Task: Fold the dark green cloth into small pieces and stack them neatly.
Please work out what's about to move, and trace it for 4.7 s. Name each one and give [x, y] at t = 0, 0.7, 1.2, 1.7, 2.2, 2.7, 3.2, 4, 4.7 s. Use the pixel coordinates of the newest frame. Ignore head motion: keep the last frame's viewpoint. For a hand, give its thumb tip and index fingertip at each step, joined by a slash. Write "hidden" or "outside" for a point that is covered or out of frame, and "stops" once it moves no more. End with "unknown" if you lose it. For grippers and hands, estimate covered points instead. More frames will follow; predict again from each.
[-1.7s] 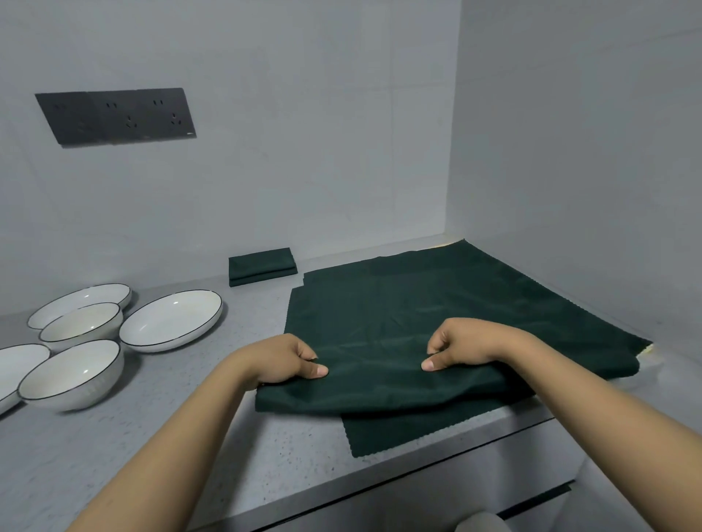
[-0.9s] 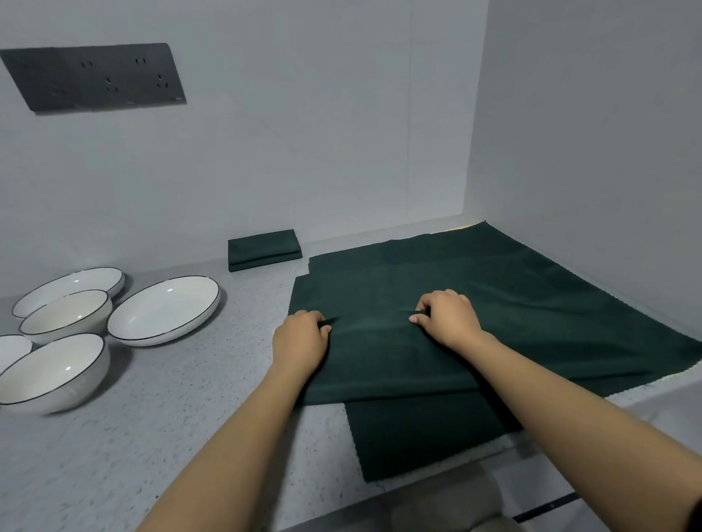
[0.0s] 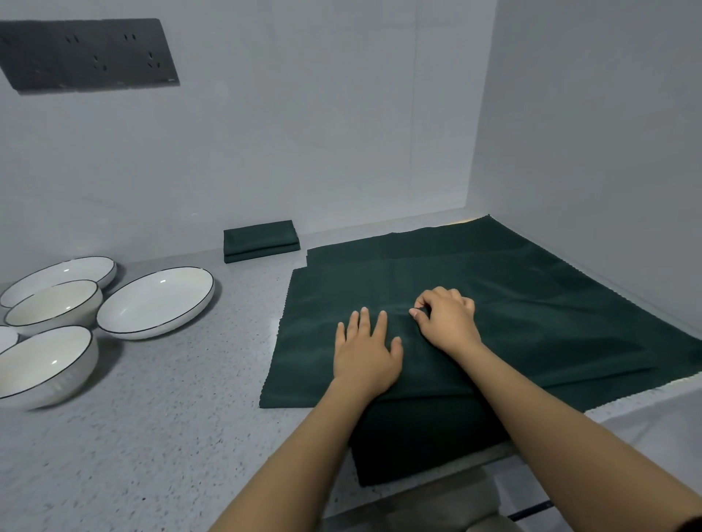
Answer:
dark green cloth: [430, 325] [429, 324] [429, 324] [429, 324] [429, 324] [429, 324] [429, 324] [429, 324] [420, 315]
left hand: [393, 333]/[379, 306] [412, 330]/[391, 302] [416, 330]/[395, 301] [417, 329]/[396, 301] [416, 330]/[395, 302] [423, 333]/[401, 305] [375, 332]/[362, 303] [362, 272]/[361, 270] [367, 256]/[367, 262]
right hand: [412, 303]/[416, 306] [439, 299]/[440, 301] [511, 291]/[522, 294] [459, 307]/[449, 293] [524, 319]/[529, 298] [448, 320]/[442, 298] [430, 325]/[425, 302] [425, 268]/[423, 257] [439, 249]/[436, 254]

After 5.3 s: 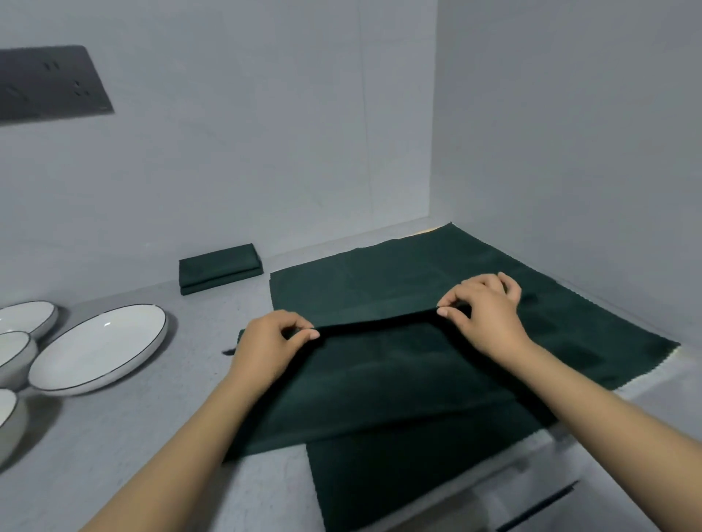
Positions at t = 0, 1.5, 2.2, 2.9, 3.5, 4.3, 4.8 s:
dark green cloth: [400, 362] [418, 393] [415, 381] stops
left hand: [319, 329]/[314, 332] [327, 438]/[329, 428] [392, 361]/[382, 337] [401, 351]/[383, 321] [393, 351]/[381, 319] [396, 351]/[384, 320] [355, 356]/[347, 326]
right hand: [437, 304]/[440, 306] [483, 401]/[478, 400] [481, 405]/[481, 409] [472, 375]/[475, 387] [423, 333]/[421, 312] [426, 326]/[419, 308] [416, 343]/[410, 319]

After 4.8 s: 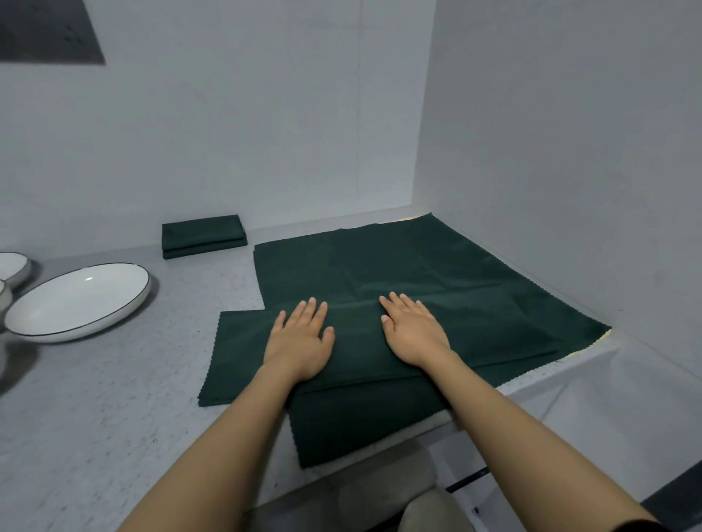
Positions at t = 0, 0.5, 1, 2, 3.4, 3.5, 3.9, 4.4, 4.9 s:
dark green cloth: [384, 340] [384, 340] [384, 340] [373, 337] [445, 328] stops
left hand: [329, 322]/[324, 295] [286, 332]/[277, 304] [245, 315]/[248, 304] [241, 307]/[218, 313] [402, 289]/[395, 305] [381, 292]/[381, 301] [388, 321]/[383, 295] [388, 300]/[388, 293] [403, 301]/[398, 298]
right hand: [385, 313]/[382, 293] [348, 319]/[341, 298] [319, 328]/[317, 304] [317, 370]/[314, 301] [418, 332]/[419, 316] [421, 340]/[416, 316] [423, 342]/[413, 332] [418, 346]/[406, 338] [418, 337]/[408, 337]

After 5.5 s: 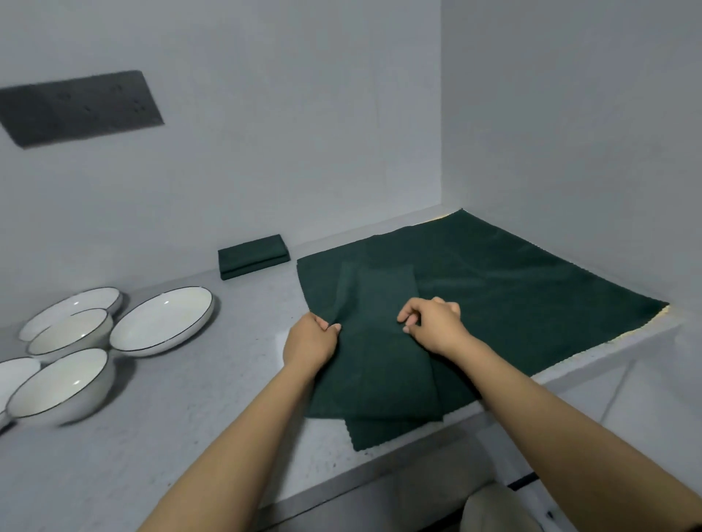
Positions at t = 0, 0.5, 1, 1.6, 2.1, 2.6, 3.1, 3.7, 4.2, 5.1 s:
dark green cloth: [375, 340] [356, 345] [356, 345] [362, 342] [362, 345] [358, 340] [367, 377] stops
left hand: [335, 322]/[325, 330] [348, 350]/[347, 332] [351, 360]/[346, 338] [322, 320]/[315, 318] [320, 317]/[315, 322] [291, 313]/[309, 322] [318, 341]/[328, 344] [357, 355]/[347, 324] [351, 365]/[325, 334] [361, 421]/[371, 393]
right hand: [409, 321]/[399, 321] [363, 361]/[362, 332] [370, 363]/[393, 322] [396, 311]/[405, 295] [395, 308]/[398, 306] [407, 283]/[396, 304] [391, 334]/[393, 330] [364, 357]/[360, 325] [384, 352]/[392, 320] [381, 415]/[377, 414]

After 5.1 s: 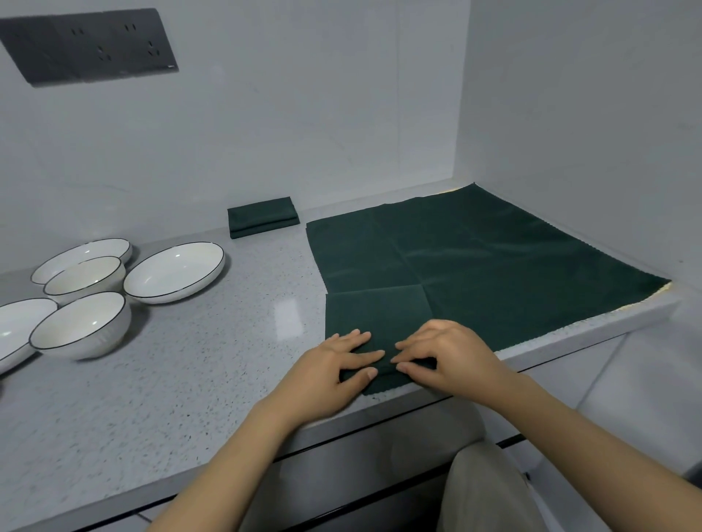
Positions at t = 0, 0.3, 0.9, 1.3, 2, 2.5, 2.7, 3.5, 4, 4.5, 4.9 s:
dark green cloth: [380, 327] [379, 324] [377, 311] [377, 310] [376, 309] [379, 307] [379, 307] [379, 310] [331, 267] [275, 218] [261, 199]
left hand: [376, 367]/[387, 344] [367, 355]/[378, 342] [344, 305]/[332, 311] [338, 286]/[330, 296] [340, 284]/[328, 292] [381, 299]/[384, 278] [380, 298]/[382, 277] [346, 313]/[337, 299] [291, 268]/[278, 260] [241, 217]/[232, 211] [241, 201]/[225, 195]
right hand: [397, 361]/[391, 363] [397, 342]/[392, 345] [409, 294]/[437, 303] [412, 281]/[423, 289] [415, 280]/[425, 285] [413, 289]/[427, 283] [394, 295]/[395, 286] [409, 294]/[412, 276] [362, 246]/[374, 232] [302, 207]/[304, 203] [283, 195]/[287, 185]

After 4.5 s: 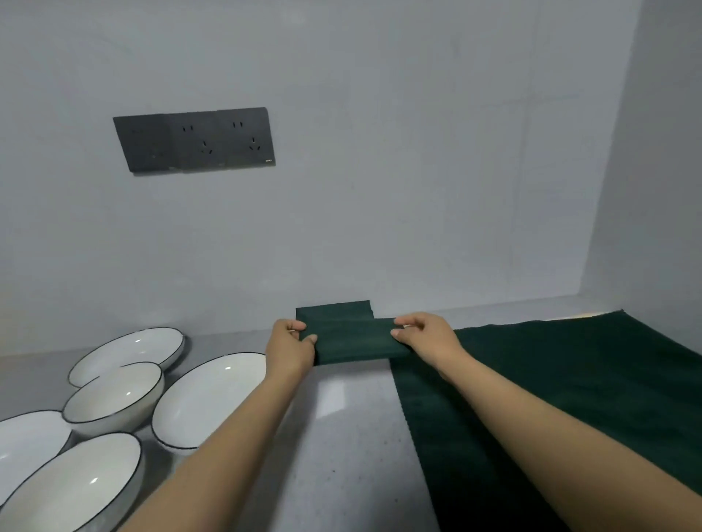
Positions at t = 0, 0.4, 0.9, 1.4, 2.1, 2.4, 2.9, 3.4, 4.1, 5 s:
dark green cloth: [353, 340] [335, 303] [336, 313] [336, 320] [333, 312] stops
dark green cloth: [587, 417] [587, 417] [587, 417] [587, 417] [587, 417] [587, 417] [587, 417] [587, 417] outside outside
left hand: [311, 332]/[301, 323] [312, 303]/[295, 292] [321, 308]/[297, 305] [326, 319]/[296, 312] [336, 320]/[314, 306] [371, 370]/[352, 349] outside/[476, 523] outside outside outside
right hand: [389, 330]/[391, 321] [362, 302]/[368, 288] [359, 311]/[367, 298] [359, 316]/[367, 303] [373, 318]/[376, 302] [410, 370]/[407, 345] outside/[511, 531] outside outside outside

